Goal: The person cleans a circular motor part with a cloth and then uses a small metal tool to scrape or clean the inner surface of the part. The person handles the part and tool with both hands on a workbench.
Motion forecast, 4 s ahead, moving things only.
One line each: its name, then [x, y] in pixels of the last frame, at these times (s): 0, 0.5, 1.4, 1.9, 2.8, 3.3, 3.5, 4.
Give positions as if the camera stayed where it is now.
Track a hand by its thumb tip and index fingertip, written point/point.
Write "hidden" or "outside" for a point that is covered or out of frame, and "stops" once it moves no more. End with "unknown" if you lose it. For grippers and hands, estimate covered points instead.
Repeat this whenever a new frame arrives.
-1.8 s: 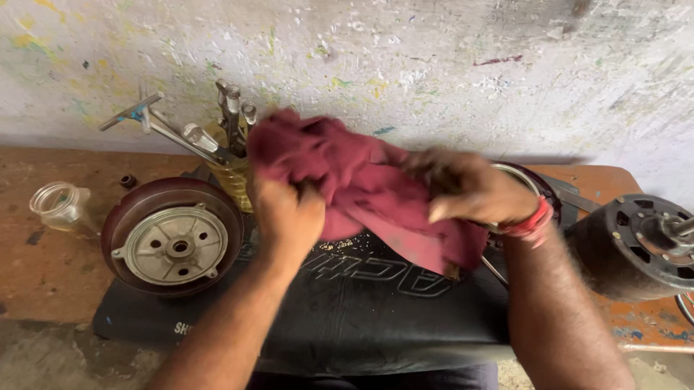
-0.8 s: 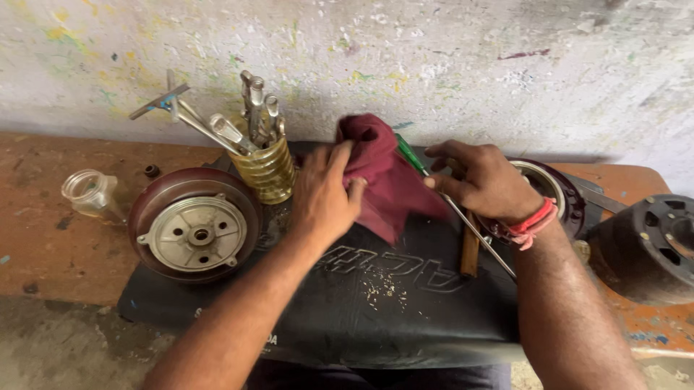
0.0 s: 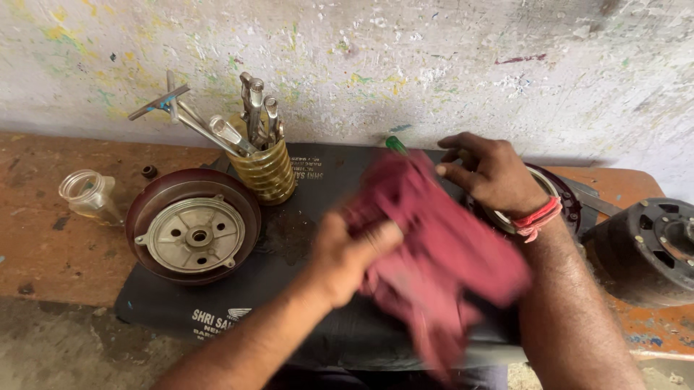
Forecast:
maroon cloth: [434, 247] [337, 164] [303, 186] stops
pale cream ring: [528, 195] [528, 195] [527, 206] [495, 165] [361, 186] [341, 181] [335, 189] [335, 187]
small yellow-handled screwdriver: hidden hidden hidden [585, 152] [421, 196] [405, 256] [408, 239] [409, 202]
left hand: [400, 231]/[401, 197] [327, 195]/[335, 159] [500, 238]/[496, 226] [484, 201]/[474, 190] [377, 145]/[366, 159] [388, 171]/[394, 164] [388, 175]/[398, 168] [391, 171]/[401, 155]
right hand: [442, 171]/[444, 147] [515, 126]/[510, 111] [560, 115]/[553, 109] [659, 109]/[642, 105] [419, 196]/[422, 186] [409, 273]/[416, 267] [413, 253]/[418, 249] [413, 213]/[412, 198]

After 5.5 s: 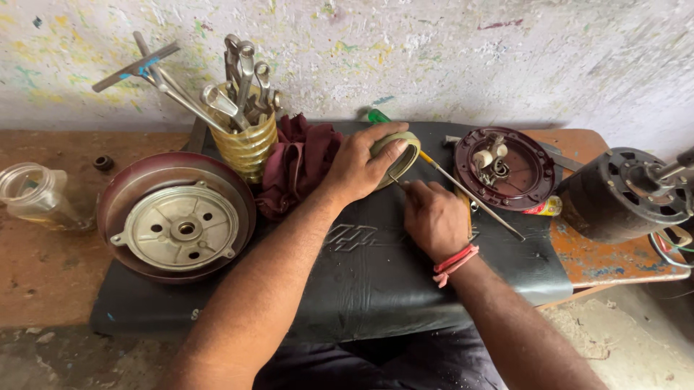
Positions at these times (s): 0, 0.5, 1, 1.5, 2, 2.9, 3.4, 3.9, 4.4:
small yellow-handled screwdriver: [402, 185] [391, 190] [394, 200] [401, 198] [399, 198] [405, 197] [401, 199] [392, 201] [396, 204]
left hand: [405, 144]/[406, 127] [410, 151]/[413, 136] [407, 150]/[411, 135] [402, 150]/[406, 134] [399, 148]/[401, 132] [403, 149]/[405, 132] [396, 142]/[407, 133] [400, 147]/[409, 136] [402, 150]/[411, 141]
right hand: [403, 196]/[401, 191] [394, 201]/[399, 197] [396, 209]/[391, 197] [399, 204]/[392, 192] [395, 204]/[390, 190] [407, 204]/[399, 193] [400, 208]/[393, 193] [398, 213]/[386, 193] [399, 211]/[393, 199]

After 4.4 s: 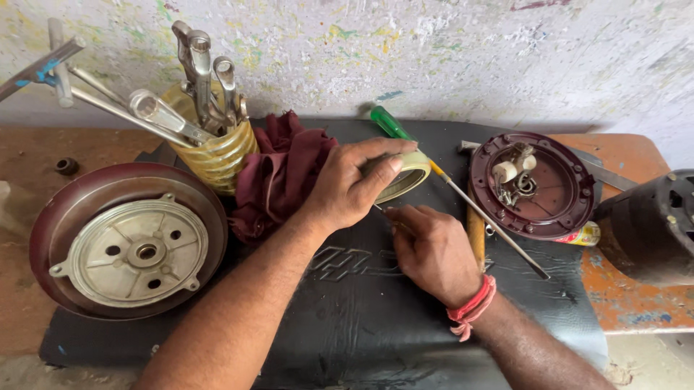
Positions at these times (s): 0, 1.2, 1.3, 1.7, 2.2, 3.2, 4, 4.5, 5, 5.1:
small yellow-handled screwdriver: [395, 221] [388, 214] [387, 216] [386, 220] [384, 226] [389, 227] [432, 206] [421, 211] stops
left hand: [402, 160]/[414, 146] [396, 156]/[408, 139] [398, 161]/[407, 144] [400, 162]/[409, 143] [395, 160]/[405, 140] [398, 163]/[394, 185] [396, 163]/[392, 170] [399, 167]/[389, 186] stops
right hand: [398, 231]/[391, 215] [397, 230]/[386, 210] [396, 233]/[385, 214] [390, 227]/[386, 215] [394, 239]/[384, 226] [405, 240]/[392, 230] [408, 213]/[407, 201] [400, 217]/[397, 205] stops

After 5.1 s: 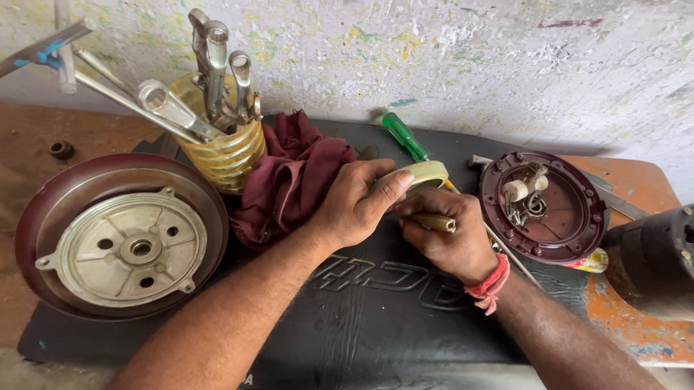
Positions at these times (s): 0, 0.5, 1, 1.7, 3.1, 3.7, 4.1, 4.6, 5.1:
maroon cloth: [290, 177] [290, 177] [290, 177] [290, 177] [334, 188] [289, 176] stops
pale cream ring: [411, 186] [411, 187] [410, 186] [411, 185] [406, 243] [415, 204] [395, 180] [402, 185] [400, 186]
small yellow-handled screwdriver: [426, 221] [426, 220] [423, 217] [422, 220] [469, 193] [486, 151] [546, 182] [422, 214] [412, 217]
left hand: [406, 175]/[397, 198] [406, 176]/[397, 197] [407, 176]/[397, 197] [405, 175]/[393, 197] [400, 195]/[414, 161] [396, 196]/[416, 141] [393, 162]/[394, 153] [401, 167]/[397, 176] [403, 167]/[385, 185]
right hand: [406, 224]/[401, 211] [406, 226]/[401, 211] [404, 225]/[400, 211] [403, 226]/[400, 214] [447, 193]/[439, 184] [474, 138]/[461, 145] [520, 157]/[510, 147] [397, 218]/[398, 203] [390, 225]/[391, 212]

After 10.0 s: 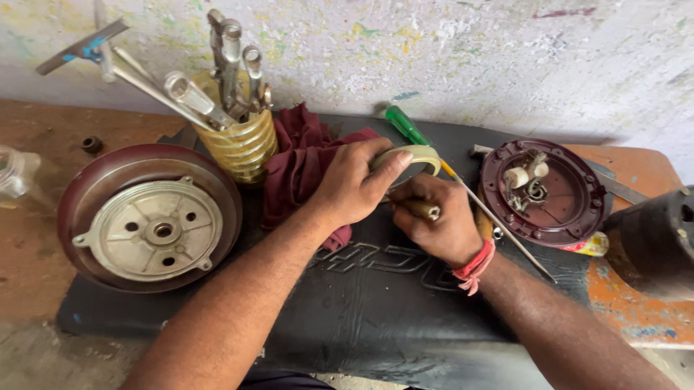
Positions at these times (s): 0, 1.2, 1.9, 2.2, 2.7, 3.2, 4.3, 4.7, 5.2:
left hand: [407, 158]/[394, 169] [410, 156]/[400, 164] [410, 157]/[403, 163] [410, 156]/[401, 163] [404, 155]/[409, 155] [408, 157]/[400, 168] stops

